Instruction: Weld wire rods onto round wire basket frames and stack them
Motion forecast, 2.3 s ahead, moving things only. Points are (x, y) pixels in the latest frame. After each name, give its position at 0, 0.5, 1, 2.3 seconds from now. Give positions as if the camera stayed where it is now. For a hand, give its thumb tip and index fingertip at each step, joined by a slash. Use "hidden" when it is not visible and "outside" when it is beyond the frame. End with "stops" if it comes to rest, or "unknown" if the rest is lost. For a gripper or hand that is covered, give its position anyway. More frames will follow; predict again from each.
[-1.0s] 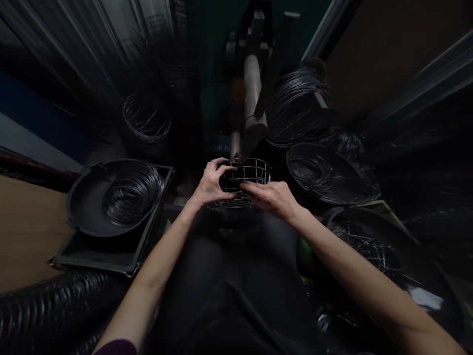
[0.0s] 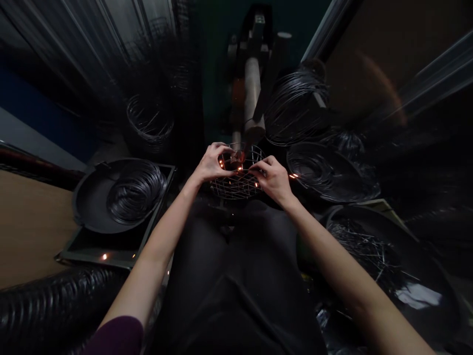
round wire basket frame: (236, 173) (234, 167) (229, 180) (237, 179)
short wire rod: hidden hidden (238, 197) (242, 171)
left hand: (233, 173)/(231, 152) (222, 174)/(211, 145) (219, 189)/(216, 161) (234, 185)/(233, 164)
right hand: (250, 168)/(249, 168) (286, 184)/(271, 198) (240, 205)/(238, 200) (244, 184)/(240, 179)

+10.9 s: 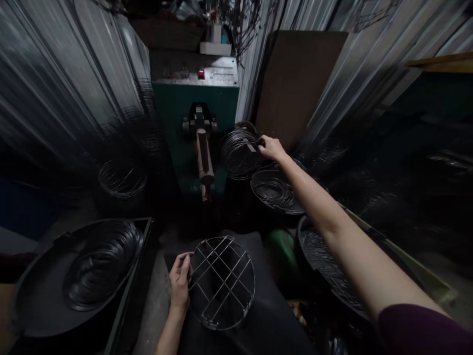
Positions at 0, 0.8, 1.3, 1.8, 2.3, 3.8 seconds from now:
round wire basket frame: (222, 282) (225, 282) (225, 278) (228, 274) (228, 273) (224, 272)
thin wire ring: (243, 154) (251, 165) (245, 190) (226, 274) (226, 272) (221, 272)
left hand: (190, 256)/(192, 255) (195, 253)/(197, 253) (189, 251)/(192, 245) (193, 263)/(192, 251) (199, 250)/(202, 241) (191, 263)/(190, 250)
right hand: (259, 146)/(256, 142) (270, 150)/(268, 151) (262, 172)/(262, 173) (236, 233)/(235, 233) (249, 244)/(243, 240) (248, 251)/(244, 244)

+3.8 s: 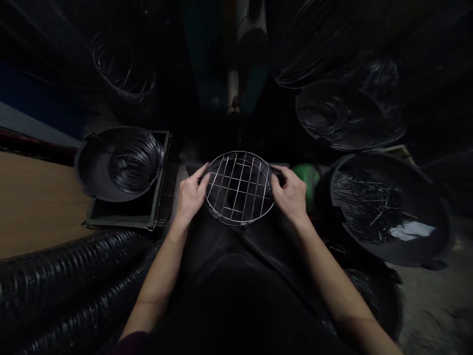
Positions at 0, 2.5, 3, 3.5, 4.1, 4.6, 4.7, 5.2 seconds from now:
round wire basket frame: (239, 188) (246, 196) (246, 194) (245, 193) (251, 191) (253, 185) (248, 188) (243, 189)
thin wire ring: hidden (327, 106) (244, 193) hidden hidden hidden hidden hidden
thin wire ring: hidden hidden (196, 175) (245, 192) (249, 190) (248, 187) (245, 189) (245, 189)
left hand: (209, 176)/(208, 164) (97, 169)/(99, 171) (156, 164)/(159, 162) (223, 165)/(227, 161) (222, 169)/(226, 162) (221, 170)/(225, 163) (218, 166)/(221, 160) (224, 166)/(224, 156)
right hand: (275, 174)/(270, 166) (347, 87)/(358, 91) (238, 228)/(230, 227) (286, 196)/(281, 189) (274, 207)/(276, 200) (252, 222)/(273, 206) (257, 222)/(272, 206) (281, 196)/(282, 186)

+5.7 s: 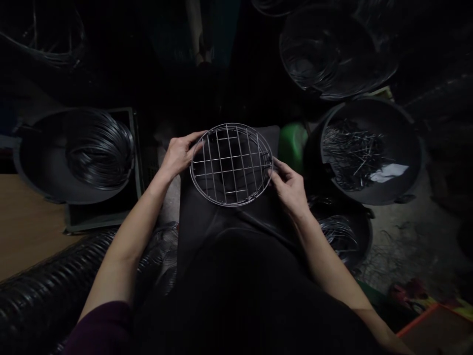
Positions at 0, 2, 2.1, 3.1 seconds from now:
round wire basket frame: (231, 165) (221, 138) (224, 140) (220, 112)
short wire rod: hidden (340, 134) (332, 131) (215, 91)
left hand: (206, 142)/(208, 132) (218, 153)/(210, 103) (221, 157)/(218, 115) (204, 126)/(195, 77)
right hand: (267, 169)/(267, 157) (343, 133)/(344, 135) unknown

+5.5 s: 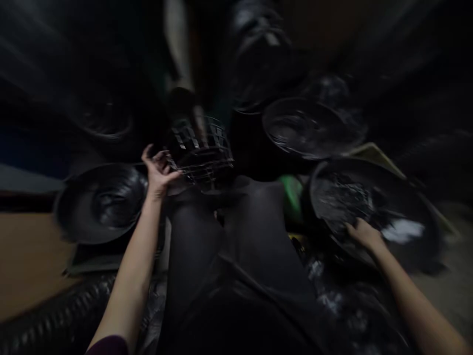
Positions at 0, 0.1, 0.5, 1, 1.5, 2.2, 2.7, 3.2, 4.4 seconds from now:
round wire basket frame: (200, 153) (198, 164) (206, 172) (203, 163) (200, 163) (197, 150) (196, 136) (193, 162) (201, 160)
short wire rod: hidden hidden (207, 176) (202, 157) (202, 151) hidden hidden hidden hidden
left hand: (181, 173)/(152, 144) (186, 180)/(156, 147) (200, 188)/(196, 163) (197, 177)/(190, 151) (195, 172)/(189, 146) (190, 149)/(183, 125) (188, 172)/(168, 134) (180, 179)/(156, 148) (196, 173)/(189, 146)

